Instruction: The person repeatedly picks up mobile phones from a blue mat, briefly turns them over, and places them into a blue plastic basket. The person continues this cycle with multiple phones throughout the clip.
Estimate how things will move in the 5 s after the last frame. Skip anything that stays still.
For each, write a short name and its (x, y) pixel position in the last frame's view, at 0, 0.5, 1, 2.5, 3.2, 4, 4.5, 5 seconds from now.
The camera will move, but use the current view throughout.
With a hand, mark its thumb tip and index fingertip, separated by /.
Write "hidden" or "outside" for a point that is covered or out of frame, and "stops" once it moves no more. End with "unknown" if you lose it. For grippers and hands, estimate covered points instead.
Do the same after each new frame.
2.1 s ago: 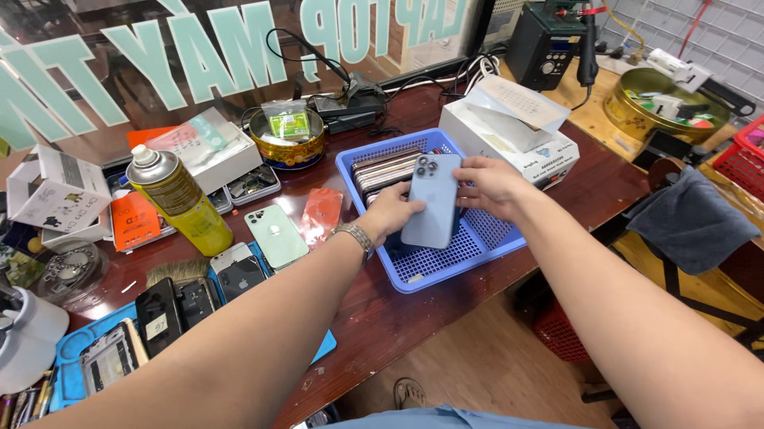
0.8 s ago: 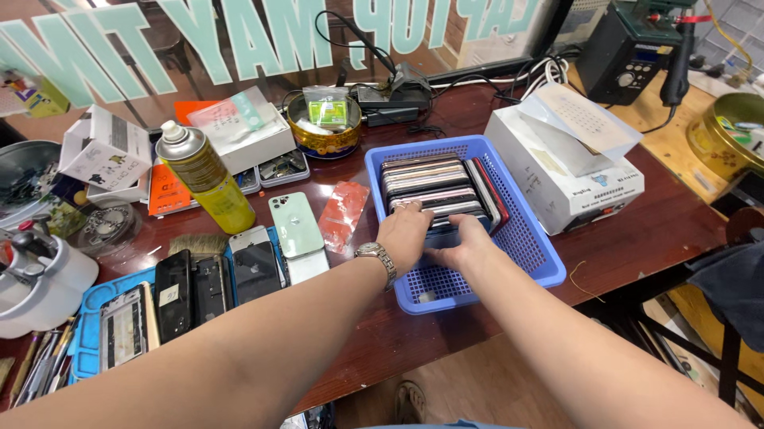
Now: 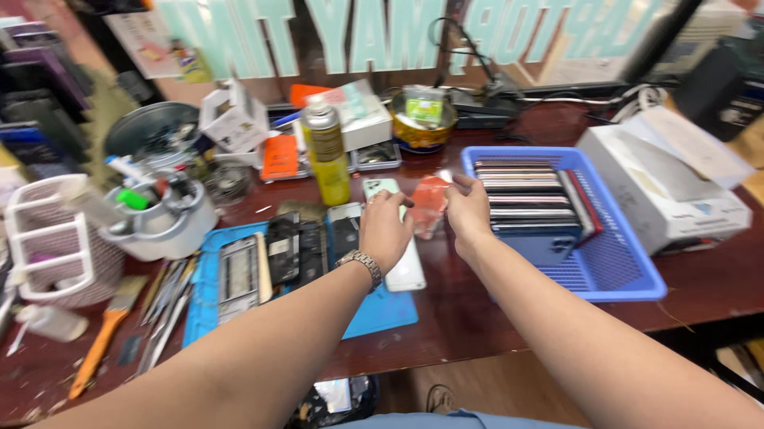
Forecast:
black phone with white sticker: (283, 248) (283, 248) (283, 248) (524, 225) (533, 265) (541, 267) stops
mint green iPhone: (380, 193) (380, 193) (380, 193) (380, 193) (380, 193) (380, 193) (388, 205) (419, 155)
left hand: (409, 215)/(407, 206) (259, 275)/(219, 263) (255, 277)/(222, 264) (497, 225)/(506, 209) (511, 249)/(518, 251) (388, 210)/(380, 205) (372, 208)/(368, 209) (391, 184)/(390, 181)
right hand: (449, 189)/(456, 176) (318, 236)/(321, 224) (335, 242)/(338, 234) (549, 220)/(540, 207) (564, 263)/(576, 250) (470, 192)/(477, 184) (408, 217)/(405, 216) (441, 178)/(438, 168)

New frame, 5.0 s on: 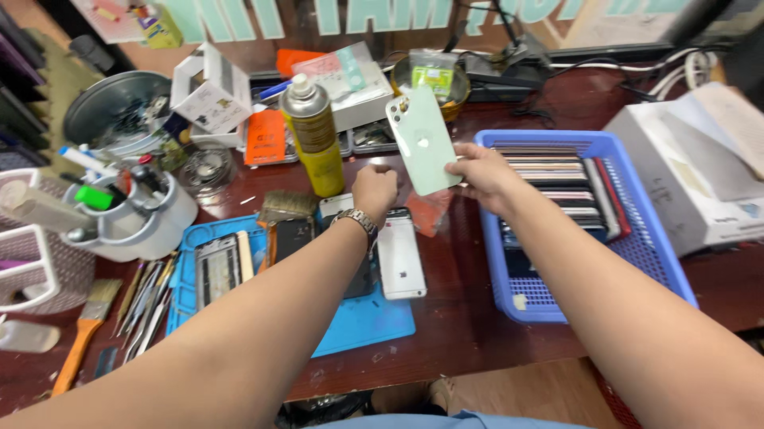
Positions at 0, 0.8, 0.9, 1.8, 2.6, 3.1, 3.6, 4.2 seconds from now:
mint green iPhone: (423, 139) (629, 193) (620, 194) (566, 255) (564, 245) stops
black iPhone Plus housing with sticker: (398, 214) (398, 214) (398, 214) (398, 214) (396, 230) (392, 212) (386, 181) (384, 208)
silver-white iPhone housing: (401, 259) hidden hidden hidden (403, 281) (397, 252) (388, 245) (416, 262)
left hand: (390, 172)/(388, 168) (543, 256)/(551, 248) (549, 257)/(558, 251) (546, 261)/(559, 249) (372, 214)/(370, 219) (374, 193)/(381, 203) (413, 192)/(356, 156) (373, 200)/(379, 191)
right hand: (447, 167)/(444, 154) (669, 231)/(663, 215) (660, 232)/(654, 215) (601, 260)/(593, 251) (384, 271)/(411, 217) (376, 233)/(399, 202) (408, 220)/(394, 214) (442, 213)/(453, 199)

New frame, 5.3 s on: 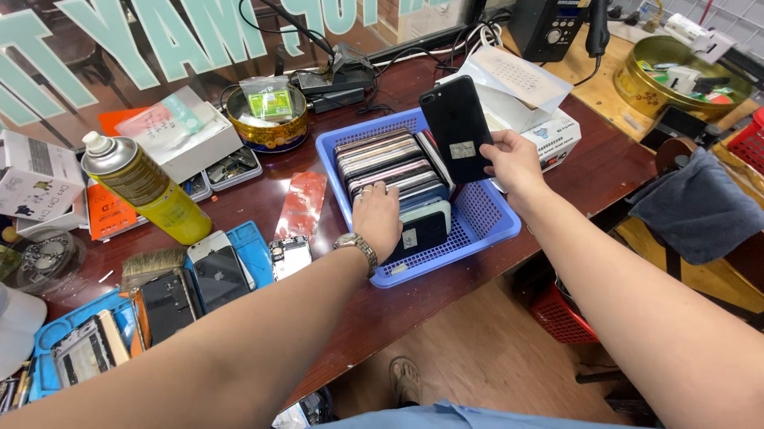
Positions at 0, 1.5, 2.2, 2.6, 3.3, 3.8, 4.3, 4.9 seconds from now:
black iPhone Plus housing with sticker: (458, 129) (413, 191) hidden hidden hidden hidden hidden hidden
black phone screen with metal backing: (84, 354) (84, 354) (84, 354) (84, 354) (84, 354) (94, 362) (36, 346) (229, 255)
bare metal phone frame: hidden (182, 311) hidden hidden (143, 320) (132, 330) (120, 332) hidden
left hand: (394, 222)/(392, 198) (397, 230)/(398, 187) (259, 206)/(250, 193) (143, 298)/(138, 298) (131, 289)/(142, 282) (107, 339)/(39, 336) outside/(27, 318) (194, 264)/(218, 251)
right hand: (482, 147)/(481, 143) (432, 183)/(422, 176) (294, 179)/(290, 173) (219, 260)/(221, 263) (205, 293)/(211, 281) (143, 297)/(151, 285) (69, 264)/(61, 262) (285, 197)/(273, 197)

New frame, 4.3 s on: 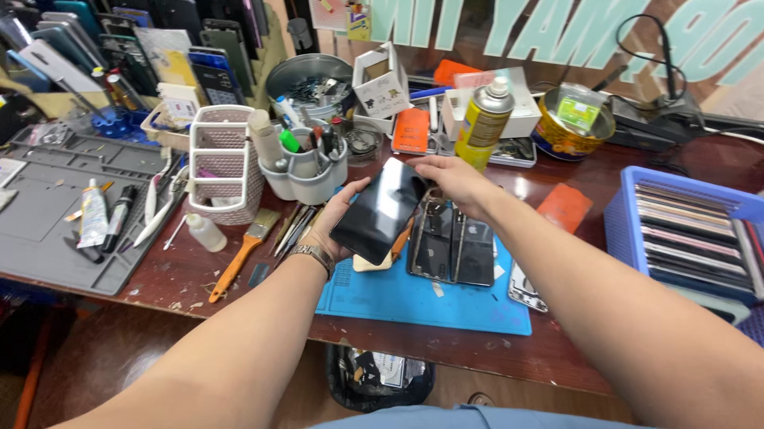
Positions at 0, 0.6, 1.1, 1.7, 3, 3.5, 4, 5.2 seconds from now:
black phone screen with metal backing: (378, 211) (543, 236) (671, 287) (714, 329) stops
glossy black iPhone back: (433, 238) (433, 238) (433, 238) (433, 238) (433, 238) (433, 238) (435, 240) (446, 223)
bare metal phone frame: (433, 238) hidden hidden hidden hidden hidden (434, 240) (446, 223)
left hand: (366, 176)/(393, 191) (525, 228)/(538, 228) (652, 253)/(653, 261) (720, 273)/(712, 274) (670, 255)/(662, 244) (442, 209)/(434, 207) (416, 237)/(411, 232) (433, 216)/(436, 208)
right hand: (420, 169)/(409, 164) (603, 217)/(587, 210) (690, 274)/(684, 239) (762, 337)/(751, 323) (687, 256)/(694, 244) (490, 237)/(485, 231) (456, 237)/(456, 231) (460, 219)/(454, 224)

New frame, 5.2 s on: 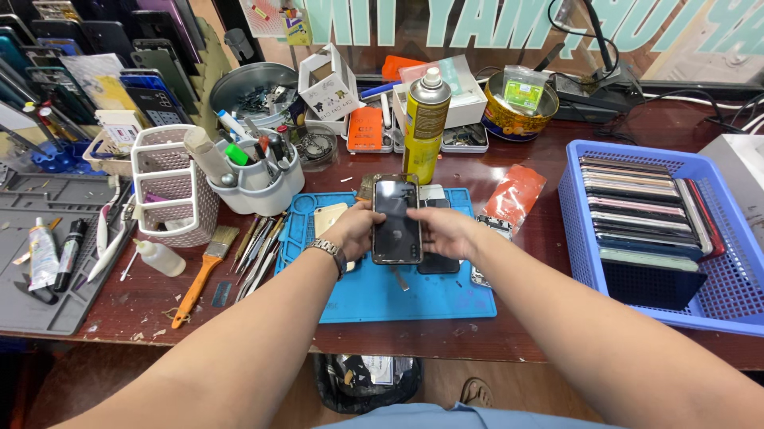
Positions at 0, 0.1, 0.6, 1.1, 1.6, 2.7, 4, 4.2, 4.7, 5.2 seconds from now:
glossy black iPhone back: (396, 219) (405, 218) (550, 201) (691, 283) (643, 288) (656, 291) (647, 286) stops
bare metal phone frame: (396, 219) (404, 217) (546, 199) (685, 282) (639, 280) outside outside (753, 267) (745, 248) (745, 248)
dark gray iPhone back: (438, 253) (438, 253) (438, 253) (438, 253) (438, 253) (438, 253) (438, 253) (438, 253) (438, 253) (437, 234)
left hand: (383, 214)/(386, 205) (391, 210)/(396, 202) (485, 167)/(500, 185) (584, 203)/(586, 211) (605, 280)/(602, 270) (679, 273)/(672, 268) (689, 261)/(713, 254) (680, 264)/(707, 257) (580, 186)/(580, 176) (419, 225)/(416, 230)
right hand: (410, 213)/(405, 219) (417, 201)/(411, 207) (558, 181)/(548, 181) (684, 269)/(666, 254) (652, 296)/(646, 278) outside outside outside (604, 192)/(603, 184) (452, 233)/(452, 232)

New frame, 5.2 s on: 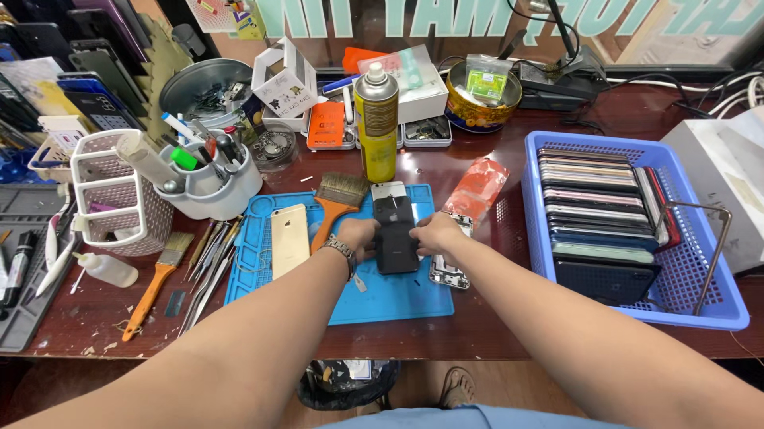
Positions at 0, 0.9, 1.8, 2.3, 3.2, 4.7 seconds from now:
dark gray iPhone back: (395, 235) (412, 210) (534, 166) (615, 289) (633, 292) hidden
silver phone back: (388, 189) (385, 207) hidden hidden hidden hidden
left hand: (380, 225)/(378, 229) (380, 205)/(382, 208) (514, 166)/(512, 165) (595, 226)/(588, 224) (589, 291)/(607, 254) (283, 226)/(265, 229)
right hand: (412, 232)/(414, 230) (425, 209)/(423, 208) (545, 167)/(532, 155) (640, 295)/(620, 275) (644, 262)/(644, 278) (328, 221)/(325, 217)

